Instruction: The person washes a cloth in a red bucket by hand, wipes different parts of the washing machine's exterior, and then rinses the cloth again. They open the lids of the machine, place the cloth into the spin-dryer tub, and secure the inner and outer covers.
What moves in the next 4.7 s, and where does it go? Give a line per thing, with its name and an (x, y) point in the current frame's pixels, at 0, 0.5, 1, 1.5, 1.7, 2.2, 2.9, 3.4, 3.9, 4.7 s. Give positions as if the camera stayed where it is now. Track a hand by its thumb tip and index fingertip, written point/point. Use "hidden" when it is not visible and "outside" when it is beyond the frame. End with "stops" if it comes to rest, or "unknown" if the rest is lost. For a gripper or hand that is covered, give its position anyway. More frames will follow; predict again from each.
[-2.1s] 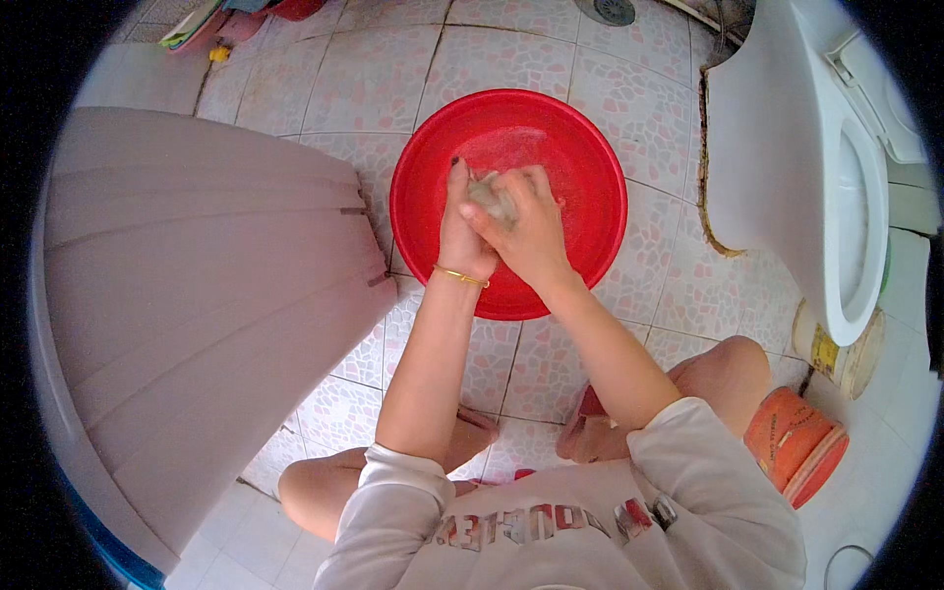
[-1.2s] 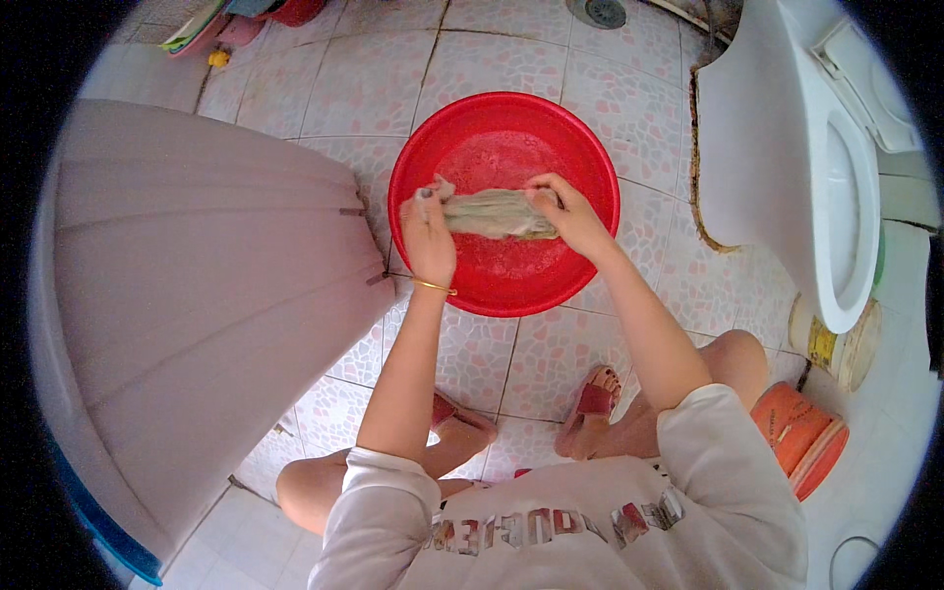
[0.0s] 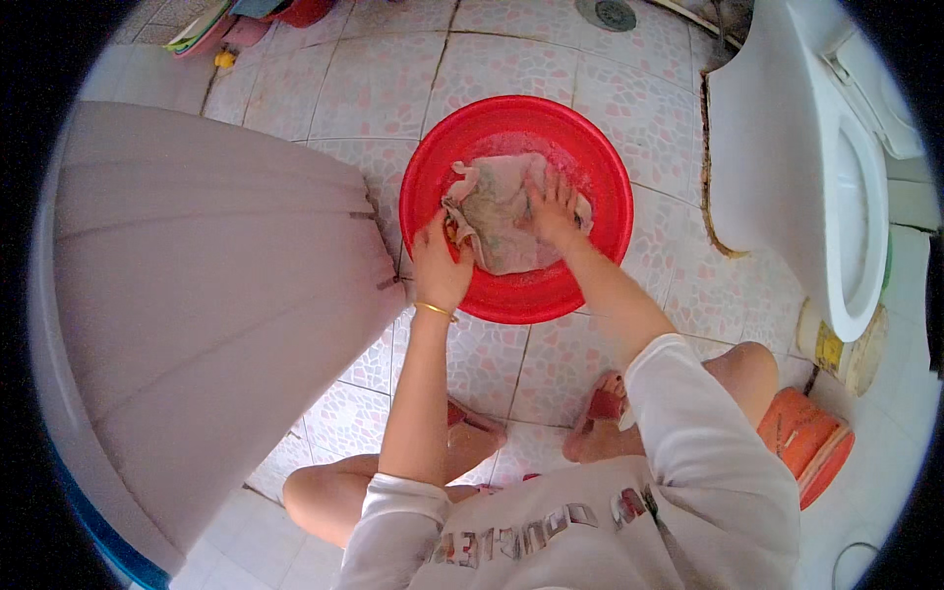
colorful patterned cloth: (504, 214) (492, 229) (510, 218) (488, 176) (502, 183) (504, 201) (487, 185) (486, 230) (514, 183) (513, 216)
left hand: (464, 244)/(442, 205) (470, 263)/(454, 228) (523, 247)/(508, 188) (444, 191)/(481, 126) (442, 153)/(487, 121) (519, 134)/(514, 123) (479, 117)/(486, 132) (414, 93)/(522, 33) (538, 113)/(559, 91) (522, 160)/(505, 153)
right hand: (519, 218)/(527, 174) (512, 245)/(498, 215) (497, 215)/(495, 208) (573, 145)/(529, 154) (553, 143)/(489, 163) (492, 238)/(482, 225) (479, 210)/(489, 184) (519, 176)/(443, 220) (471, 216)/(492, 217) (487, 226)/(495, 218)

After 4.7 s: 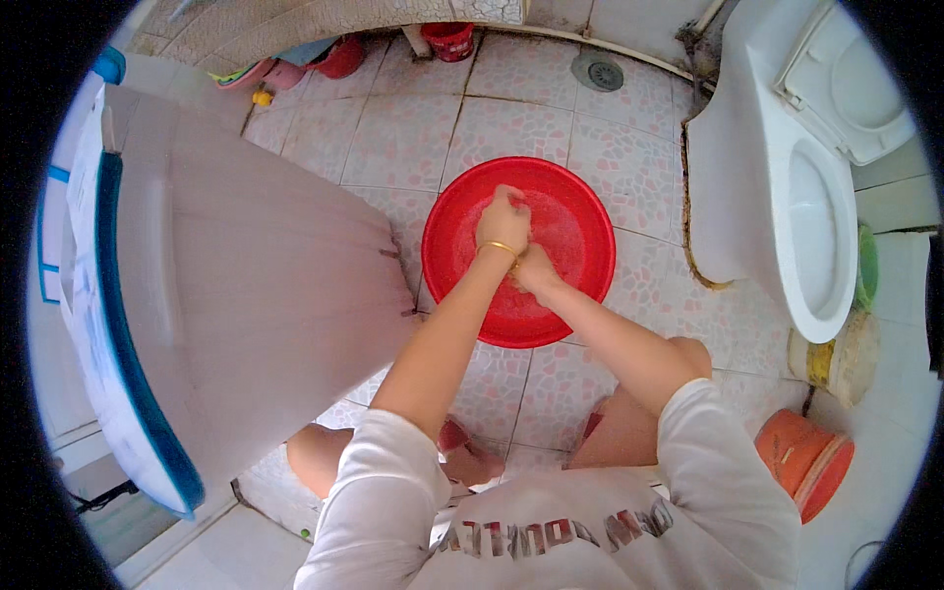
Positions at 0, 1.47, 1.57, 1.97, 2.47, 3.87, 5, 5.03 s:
colorful patterned cloth: (519, 254) hidden hidden hidden hidden hidden (119, 367) (125, 363)

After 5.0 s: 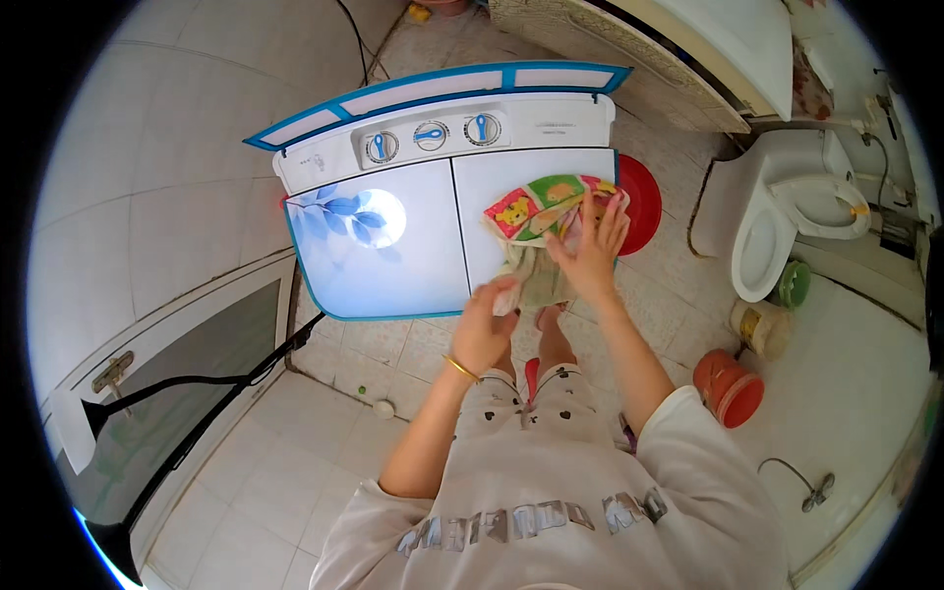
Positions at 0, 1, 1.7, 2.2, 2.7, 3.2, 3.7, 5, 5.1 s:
colorful patterned cloth: (541, 229) (589, 200) (648, 239) (550, 266) (574, 142) (560, 145) (579, 135) (516, 167) (507, 173)
left hand: (511, 318)/(514, 281) (516, 282)/(523, 263) (573, 259)/(564, 204) (551, 278)/(547, 243) (498, 159)/(487, 122) (473, 203)/(455, 161) (459, 213)/(451, 164) (462, 201)/(456, 162) (463, 201)/(457, 162)
right hand: (553, 229)/(597, 189) (576, 229)/(573, 198) (707, 247)/(695, 210) (573, 279)/(573, 250) (596, 131)/(629, 107) (502, 124)/(556, 97) (581, 144)/(578, 113) (525, 165)/(526, 126) (514, 165)/(504, 126)

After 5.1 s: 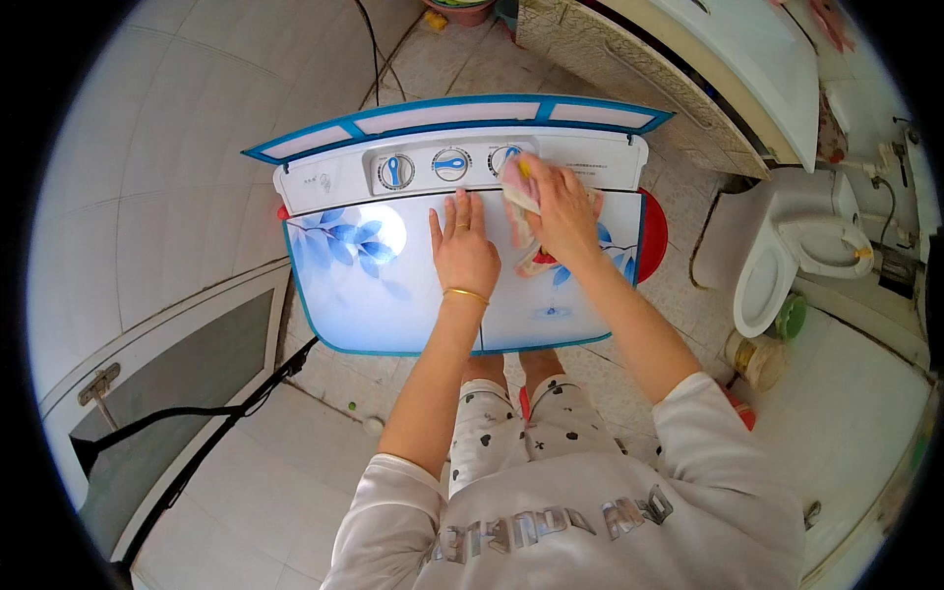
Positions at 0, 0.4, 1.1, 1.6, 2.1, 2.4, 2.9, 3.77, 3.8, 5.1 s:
colorful patterned cloth: (528, 211) (545, 222) (550, 222) (560, 221) (564, 224) (569, 216) (583, 216) (508, 245) (505, 244) (526, 212)
left hand: (476, 235)/(473, 192) (470, 263)/(411, 213) unknown
right hand: (535, 202)/(529, 161) (540, 204)/(533, 178) (534, 218)/(524, 185) (479, 216)/(471, 188) (558, 226)/(562, 193) (575, 193)/(588, 188) (597, 177)/(602, 174) (509, 198)/(506, 206) (512, 187)/(506, 194) (515, 179)/(511, 161)

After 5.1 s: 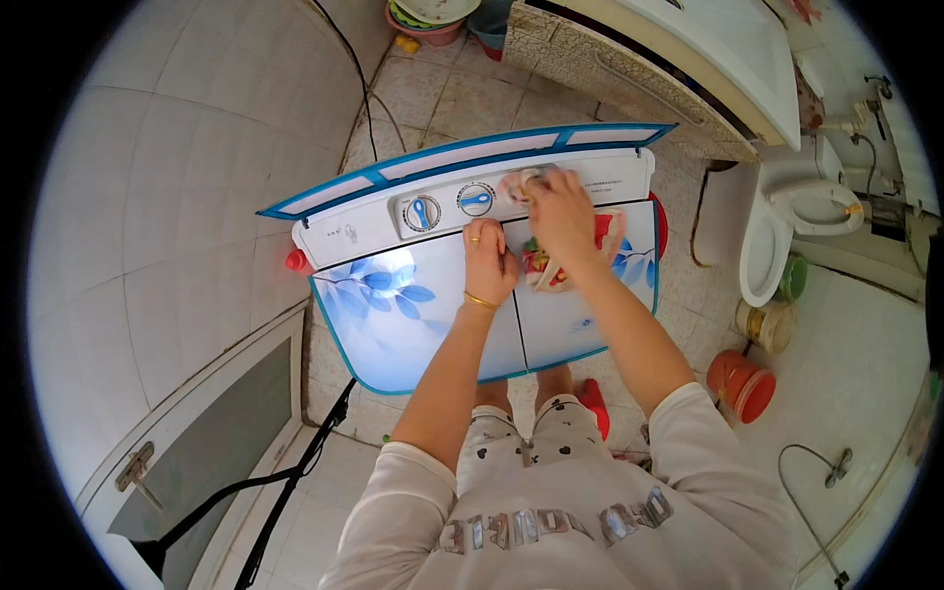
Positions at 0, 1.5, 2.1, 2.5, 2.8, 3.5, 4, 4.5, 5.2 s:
colorful patterned cloth: (549, 233) (584, 234) (661, 240) (696, 297) (603, 301) (493, 243) (486, 249) (484, 251) (506, 249)
left hand: (500, 250)/(500, 242) (522, 185)/(511, 181) (510, 225)/(509, 205) (549, 244)/(550, 213) (589, 313)/(580, 271) (449, 260)/(433, 234) (451, 283)/(426, 283) (465, 305)/(427, 285) (466, 305)/(428, 285)
right hand: (534, 202)/(527, 185) (572, 223)/(580, 190) (668, 227)/(662, 200) (684, 280)/(680, 269) (607, 289)/(598, 254) (479, 261)/(469, 221) (507, 245)/(485, 213) (480, 247)/(475, 220) (533, 222)/(527, 203)

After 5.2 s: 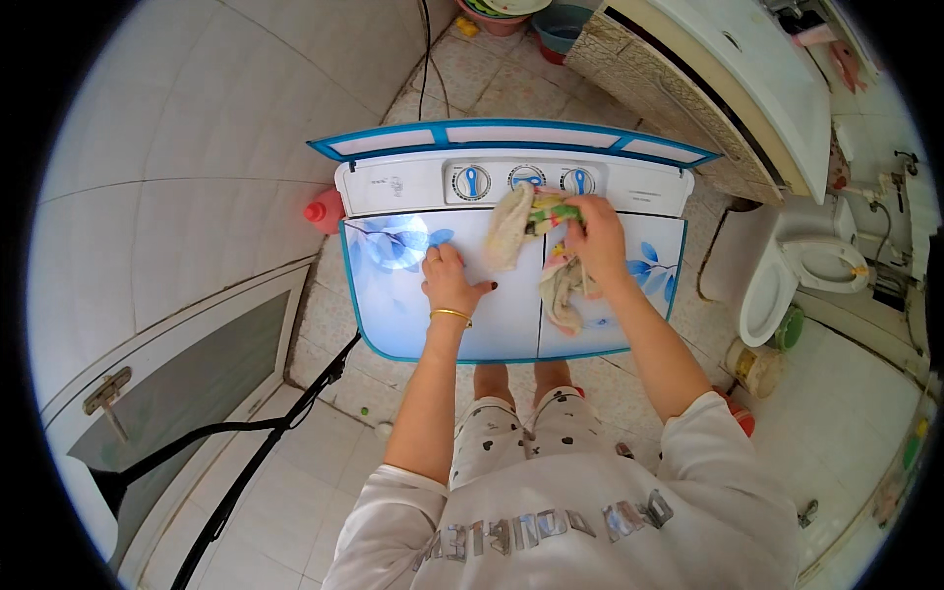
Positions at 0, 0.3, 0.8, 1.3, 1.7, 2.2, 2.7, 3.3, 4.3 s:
colorful patterned cloth: (543, 236) (555, 225) (542, 214) (525, 211) (532, 219) (544, 237) (585, 279) (484, 331) (654, 377)
left hand: (490, 284)/(457, 256) (491, 284)/(459, 258) (494, 285)/(462, 259) (496, 285)/(463, 255) (495, 283)/(459, 244) (492, 281)/(462, 256) (489, 281)/(460, 259) (484, 276)/(458, 254) (549, 326)/(555, 334)
right hand: (574, 216)/(572, 196) (548, 186)/(561, 166) (480, 199)/(487, 172) (458, 202)/(456, 172) (454, 224)/(447, 187) (509, 242)/(499, 203) (575, 290)/(583, 271) (469, 365)/(457, 349) (654, 385)/(662, 372)

